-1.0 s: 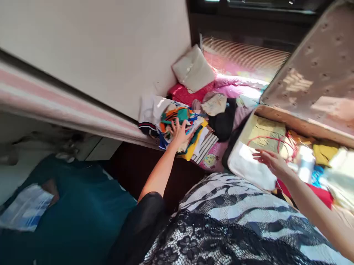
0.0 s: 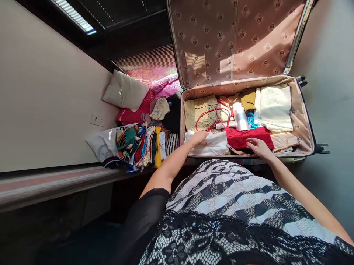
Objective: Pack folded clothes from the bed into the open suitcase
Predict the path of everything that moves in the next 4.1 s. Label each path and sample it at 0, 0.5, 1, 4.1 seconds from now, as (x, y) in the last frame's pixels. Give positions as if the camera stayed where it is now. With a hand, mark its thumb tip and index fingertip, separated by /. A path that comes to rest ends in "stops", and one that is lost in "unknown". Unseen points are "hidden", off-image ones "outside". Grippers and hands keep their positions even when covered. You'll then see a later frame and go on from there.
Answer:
white folded garment: (210, 143) (208, 147) (235, 134) (261, 107)
cream folded garment: (274, 108) (274, 108) (274, 108) (222, 108)
left hand: (205, 146)/(208, 140) (201, 148)/(208, 143) (220, 135)/(223, 128) (225, 121)/(220, 115)
right hand: (245, 144)/(244, 142) (252, 140)/(250, 138) (268, 141)/(265, 139) (289, 144)/(286, 127)

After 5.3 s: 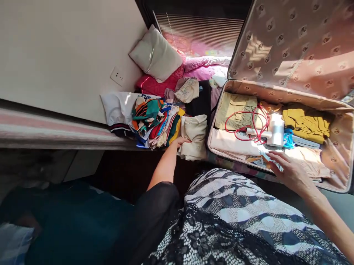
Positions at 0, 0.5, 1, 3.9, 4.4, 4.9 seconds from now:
white hair dryer with red cord: (275, 130) (275, 130) (275, 130) (204, 94) (205, 94) (211, 93)
left hand: (194, 142)/(193, 140) (188, 138)/(181, 133) (193, 139)/(189, 133) (203, 99)/(200, 95) (199, 110)/(200, 99) (226, 126)/(227, 114)
right hand: (270, 161)/(264, 156) (276, 154)/(271, 149) (289, 147)/(286, 148) (284, 156)/(292, 152) (272, 157)/(275, 152) (277, 142)/(287, 137)

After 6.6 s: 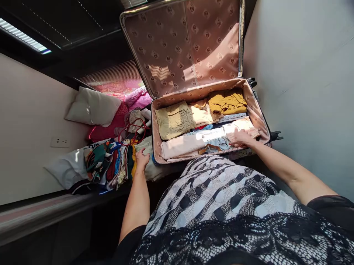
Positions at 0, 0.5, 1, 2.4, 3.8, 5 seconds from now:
peach and pale grey folded clothes: (241, 131) (240, 128) (234, 117) hidden (141, 157) (141, 157)
pale pinkish beige trousers: (185, 144) (185, 144) (185, 144) (185, 144) (189, 143) (176, 116)
left hand: (148, 154)/(146, 149) (153, 150)/(154, 146) (189, 139)/(188, 137) unknown
right hand: (228, 143)/(236, 129) (235, 134)/(236, 128) (237, 115)/(240, 112) (213, 142)/(212, 139) (212, 140)/(207, 138) (186, 107)/(187, 106)

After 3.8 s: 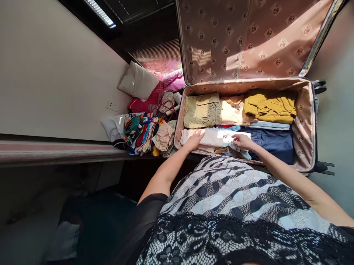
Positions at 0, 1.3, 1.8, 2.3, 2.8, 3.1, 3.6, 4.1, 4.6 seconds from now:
pale pinkish beige trousers: (209, 138) (205, 108) (205, 108) (202, 103) stops
light blue denim shorts: (237, 149) (237, 149) (237, 149) (230, 145) (229, 143) (229, 143) (229, 142) (219, 118) (205, 104)
left hand: (197, 141)/(204, 134) (197, 99)/(199, 99) (201, 102)/(202, 99) (201, 143)/(205, 141) (214, 143)/(219, 137) (215, 139)/(225, 132) (216, 144)/(222, 142) (203, 116)/(206, 112) (208, 129)/(210, 110)
right hand: (234, 143)/(229, 139) (217, 100)/(218, 99) (216, 101)/(222, 100) (229, 129)/(229, 126) (234, 143)/(231, 141) (239, 148)/(235, 140) (239, 146)/(235, 146) (226, 105)/(226, 104) (236, 112)/(240, 109)

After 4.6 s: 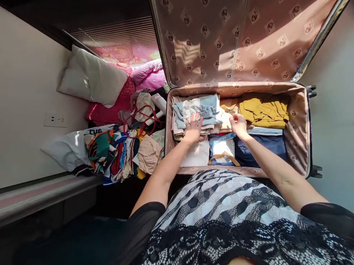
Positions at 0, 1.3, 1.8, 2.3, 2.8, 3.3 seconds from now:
mustard folded garment: (264, 111) (223, 139) (131, 155) (141, 155) stops
pale apricot folded garment: (228, 115) (228, 115) (228, 115) (228, 115) (239, 118) (239, 115)
left hand: (203, 138)/(203, 117) (233, 153)/(232, 142) (127, 165)/(138, 154) (144, 163)/(126, 158) (208, 138)/(203, 118) (205, 138)/(202, 119)
right hand: (232, 119)/(235, 114) (231, 161)/(228, 146) (202, 167)/(195, 160) (254, 131)/(252, 128) (248, 120)/(249, 117) (237, 109)/(243, 112)

